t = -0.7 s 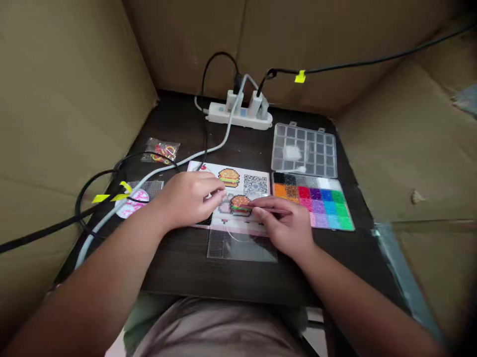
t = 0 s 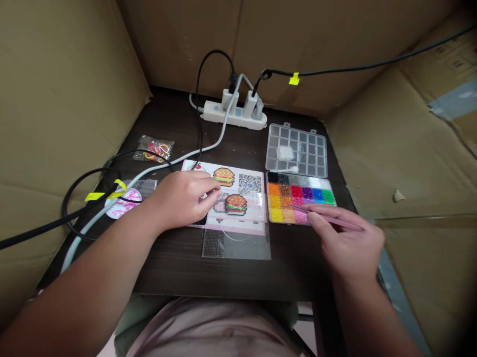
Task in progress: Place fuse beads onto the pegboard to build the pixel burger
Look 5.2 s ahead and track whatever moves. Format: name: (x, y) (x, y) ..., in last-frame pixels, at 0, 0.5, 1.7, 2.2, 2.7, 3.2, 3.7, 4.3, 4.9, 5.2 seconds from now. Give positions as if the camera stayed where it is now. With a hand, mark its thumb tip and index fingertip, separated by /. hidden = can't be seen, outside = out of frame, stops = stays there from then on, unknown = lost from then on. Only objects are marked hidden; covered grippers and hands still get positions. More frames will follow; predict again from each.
pink tweezers: (329, 218) (310, 224) (311, 223) (279, 203) (266, 204) stops
right hand: (308, 210)/(309, 209) (298, 219)/(297, 218) (296, 219)/(294, 219) (265, 199)/(262, 202) (253, 203)/(251, 205) stops

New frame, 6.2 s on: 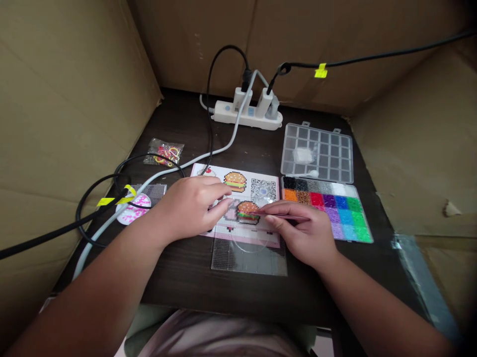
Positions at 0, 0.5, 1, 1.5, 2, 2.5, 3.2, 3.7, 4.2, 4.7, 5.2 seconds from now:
pink tweezers: (283, 216) (283, 216) (283, 216) (283, 216) (283, 217) (284, 217) (284, 217) (284, 216) (285, 216) (318, 213) (318, 205)
right hand: (267, 214)/(261, 214) (268, 215)/(262, 215) (267, 214)/(262, 215) (267, 214)/(261, 214) (268, 214)/(264, 216) (269, 214)/(264, 216) (268, 214)/(264, 215) (269, 214)/(264, 216) (268, 215)/(263, 215) (297, 207)/(295, 206) (307, 201)/(305, 199)

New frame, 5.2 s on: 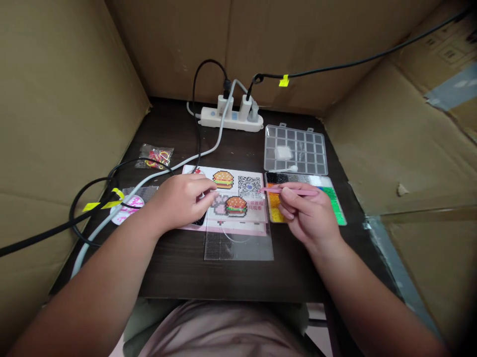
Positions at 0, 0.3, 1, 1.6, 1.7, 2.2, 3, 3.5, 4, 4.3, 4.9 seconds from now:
pink tweezers: (291, 192) (278, 199) (276, 204) (305, 190) (302, 193) (332, 194) (321, 209) stops
right hand: (281, 190)/(281, 189) (266, 198)/(266, 196) (261, 201)/(259, 199) (290, 187)/(288, 184) (286, 187)/(285, 184) (309, 189)/(308, 186) (305, 207)/(305, 208) stops

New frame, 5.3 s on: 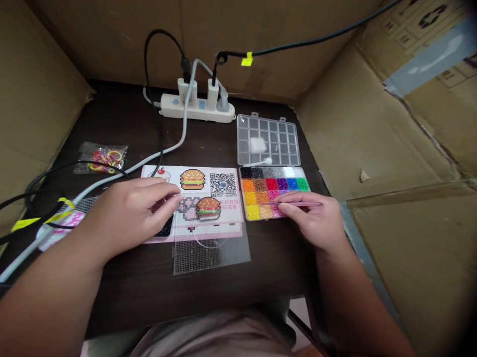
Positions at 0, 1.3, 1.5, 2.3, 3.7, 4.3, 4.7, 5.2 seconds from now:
pink tweezers: (294, 203) (300, 200) (301, 200) (239, 210) (235, 210) (252, 205) (291, 214) (286, 216)
right hand: (278, 203)/(278, 204) (281, 199)/(282, 198) (282, 197)/(282, 195) (225, 208)/(219, 208) (224, 209)/(218, 210) (237, 202)/(233, 202) (274, 208)/(273, 206) (273, 213)/(272, 214)

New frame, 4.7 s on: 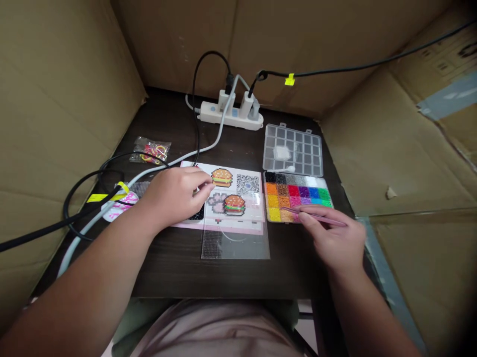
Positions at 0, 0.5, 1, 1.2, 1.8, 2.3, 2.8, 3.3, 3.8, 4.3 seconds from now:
pink tweezers: (317, 217) (310, 220) (310, 220) (309, 220) (312, 216) (271, 203) (261, 207) stops
right hand: (300, 210)/(298, 208) (297, 215)/(296, 216) (297, 216)/(295, 218) (296, 216)/(295, 217) (299, 213)/(299, 212) (256, 199)/(253, 200) (249, 204)/(244, 205) stops

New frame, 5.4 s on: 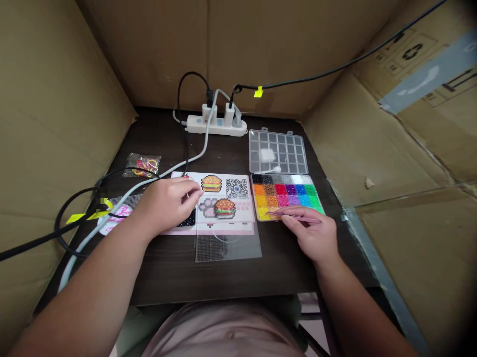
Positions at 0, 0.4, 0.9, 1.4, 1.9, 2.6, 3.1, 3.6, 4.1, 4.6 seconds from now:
pink tweezers: (295, 217) (295, 219) (297, 219) (296, 219) (302, 210) (249, 207) (248, 207) (247, 208) (251, 205) (292, 199)
right hand: (282, 214)/(280, 213) (282, 216)/(281, 216) (285, 215)/(284, 215) (284, 215)/(281, 216) (285, 207)/(285, 206) (236, 207)/(233, 208) (236, 206)/(233, 207) (236, 206)/(232, 207) (239, 203)/(234, 204) (276, 195)/(274, 193)

